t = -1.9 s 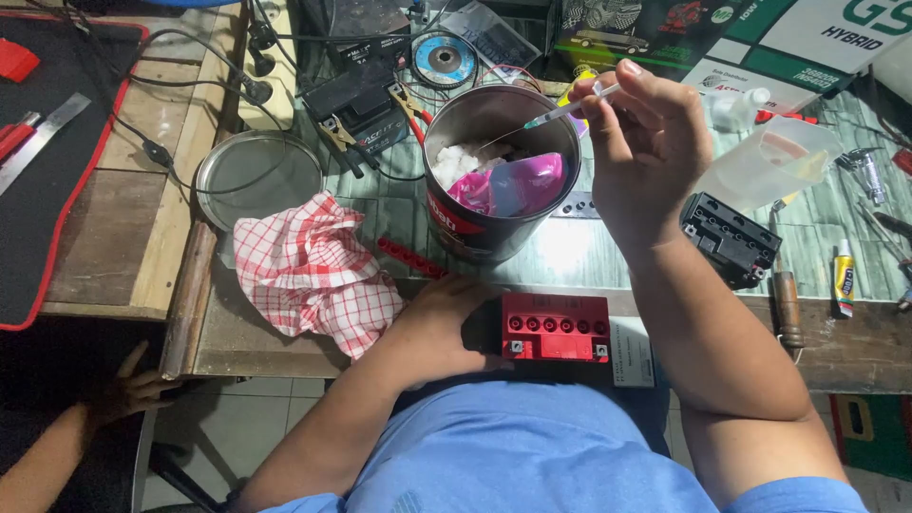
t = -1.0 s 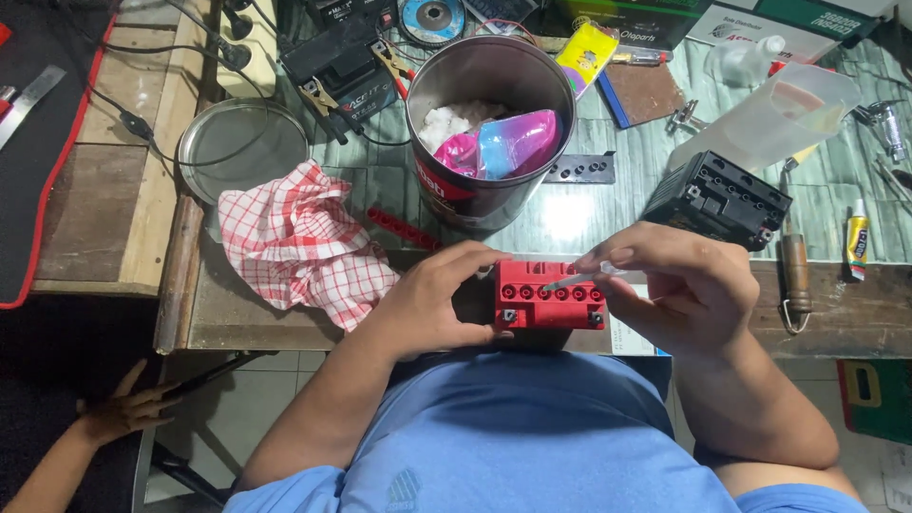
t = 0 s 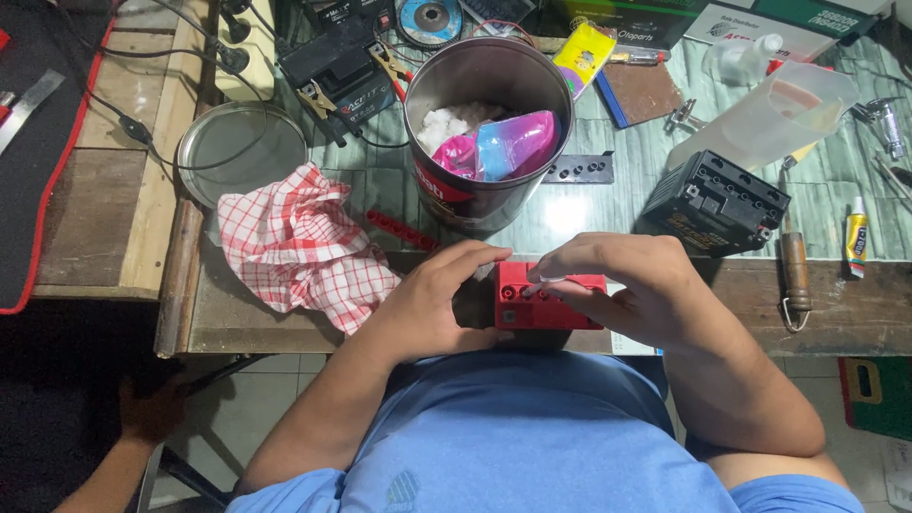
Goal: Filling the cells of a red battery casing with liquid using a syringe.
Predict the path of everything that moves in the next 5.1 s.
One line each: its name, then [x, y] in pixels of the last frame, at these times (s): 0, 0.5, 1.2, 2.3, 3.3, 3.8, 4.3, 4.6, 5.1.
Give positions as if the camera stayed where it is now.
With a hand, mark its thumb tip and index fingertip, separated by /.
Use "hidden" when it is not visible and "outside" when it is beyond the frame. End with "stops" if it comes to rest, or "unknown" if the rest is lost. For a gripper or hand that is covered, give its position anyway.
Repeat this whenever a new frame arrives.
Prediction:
clear plastic syringe with needle: [539, 286] [537, 280] [544, 281] [544, 271] [545, 278] [547, 280] [553, 277] [556, 276] [559, 272]
left hand: [502, 341]/[512, 255] [538, 292]/[539, 287] [539, 294]/[542, 283] [541, 291]/[533, 290] [539, 300]/[543, 287] stops
right hand: [561, 294]/[538, 274] [556, 286]/[535, 272] [554, 288]/[561, 257] [539, 291]/[546, 253] [555, 289]/[549, 277] [558, 283]/[552, 277] [563, 274]/[575, 265] [567, 276]/[597, 261] [571, 270]/[617, 248]

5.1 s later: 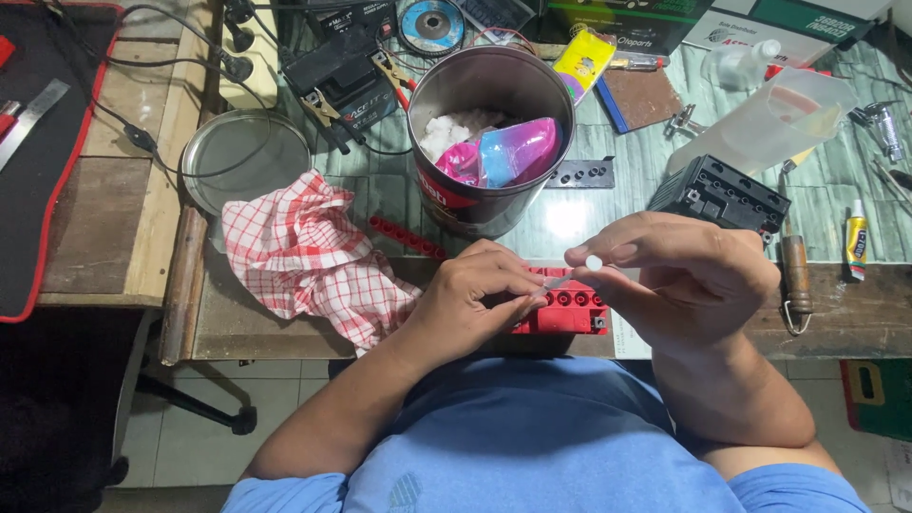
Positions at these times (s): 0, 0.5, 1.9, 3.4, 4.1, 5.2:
clear plastic syringe with needle: [561, 278] [564, 276] [554, 276] [661, 197] [564, 35] [673, 150]
left hand: [540, 302]/[543, 293] [539, 301]/[543, 293] [539, 301]/[536, 300] [537, 360]/[528, 235] [537, 355]/[532, 240] [540, 351]/[523, 232]
right hand: [574, 276]/[620, 255] [585, 271]/[635, 247] [547, 298]/[593, 242] [645, 204]/[812, 97] [555, 46]/outside [652, 153]/[742, 136]

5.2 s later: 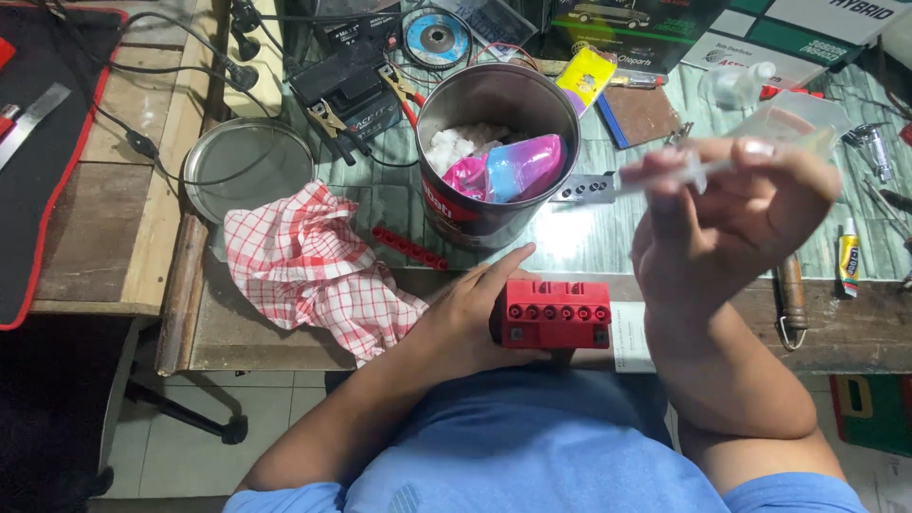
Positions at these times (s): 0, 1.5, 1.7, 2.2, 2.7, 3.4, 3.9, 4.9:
clear plastic syringe with needle: [684, 172] [558, 297] [555, 297] [555, 299] [558, 299] [555, 313] [555, 305] [551, 303]
left hand: [544, 365]/[528, 245] [544, 363]/[534, 250] [530, 364]/[540, 251] [516, 350]/[541, 267] [511, 368]/[540, 266] [524, 339]/[543, 275] [523, 333]/[545, 274] [541, 326]/[548, 288]
right hand: [662, 174]/[752, 161] [560, 314]/[562, 289] [560, 315]/[559, 293] [562, 312]/[560, 294] [566, 308]/[566, 282] [554, 324]/[542, 301] [563, 317]/[547, 295] [552, 311]/[541, 301]

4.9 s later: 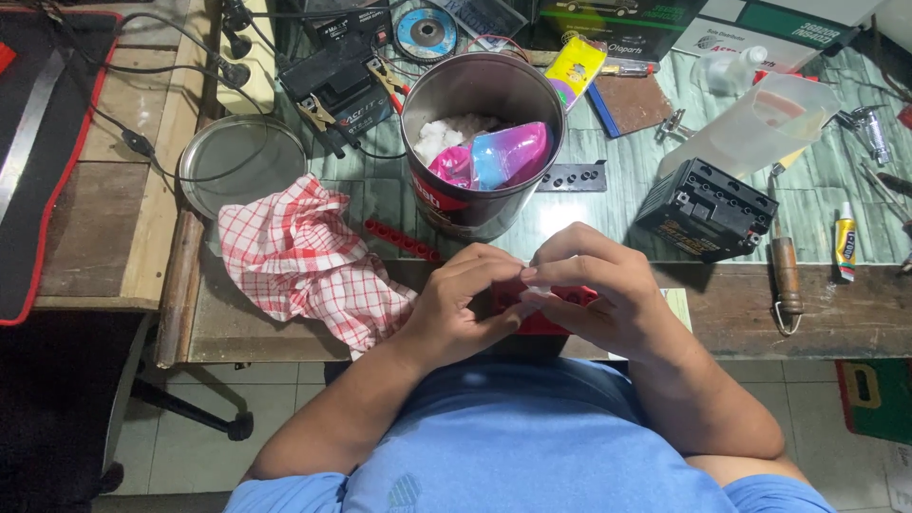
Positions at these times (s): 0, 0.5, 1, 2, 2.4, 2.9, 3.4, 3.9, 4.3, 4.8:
left hand: [528, 311]/[535, 275] [537, 304]/[534, 291] [535, 298]/[534, 293] [535, 303]/[534, 290] [533, 299]/[533, 285] [533, 300]/[534, 297] [520, 306]/[528, 276] [527, 303]/[531, 294] stops
right hand: [538, 297]/[525, 285] [543, 303]/[527, 284] [543, 293]/[544, 268] [577, 278]/[639, 237] [532, 297]/[546, 259] [534, 292]/[545, 249] [539, 304]/[548, 232] [536, 301]/[528, 240] [555, 295]/[547, 270] [551, 292]/[561, 266]

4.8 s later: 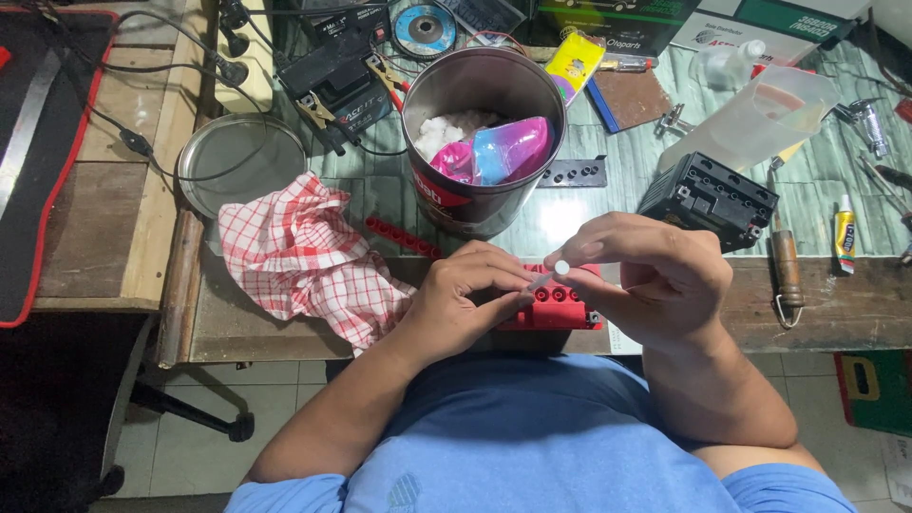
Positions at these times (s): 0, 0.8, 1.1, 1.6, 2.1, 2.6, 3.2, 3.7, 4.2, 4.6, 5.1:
right hand: [555, 286]/[565, 259] [561, 271]/[604, 253] [567, 273]/[608, 250] [570, 269]/[614, 246] [575, 267]/[621, 243] [569, 293]/[596, 232] [545, 293]/[534, 267] [534, 304]/[558, 303] [534, 315]/[541, 302] [543, 307]/[543, 294] [548, 311]/[542, 295]

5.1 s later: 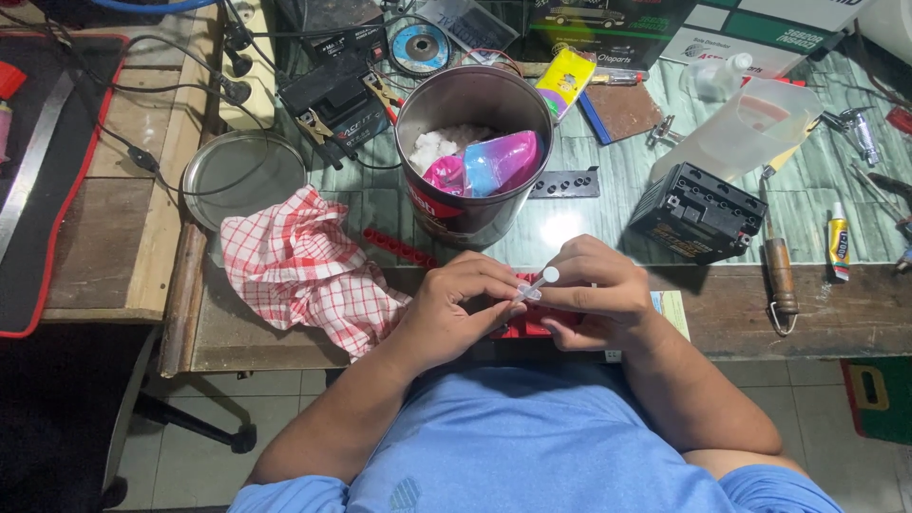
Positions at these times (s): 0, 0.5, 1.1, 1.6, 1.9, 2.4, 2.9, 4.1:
clear plastic syringe with needle: [530, 291] [531, 290] [532, 287] [532, 288] [532, 288] [534, 286] [538, 287] [588, 260]
left hand: [522, 305]/[523, 296] [522, 304]/[523, 298] [517, 304]/[525, 297] [518, 304]/[524, 299] [521, 304]/[524, 297] [519, 307]/[516, 307] [517, 306]/[518, 308] [523, 342]/[515, 262]
right hand: [539, 317]/[533, 302] [538, 316]/[531, 303] [538, 299]/[535, 290] [535, 303]/[536, 293] [553, 288]/[541, 276] [598, 268]/[487, 236] [602, 259]/[475, 275] [669, 225]/[525, 301]

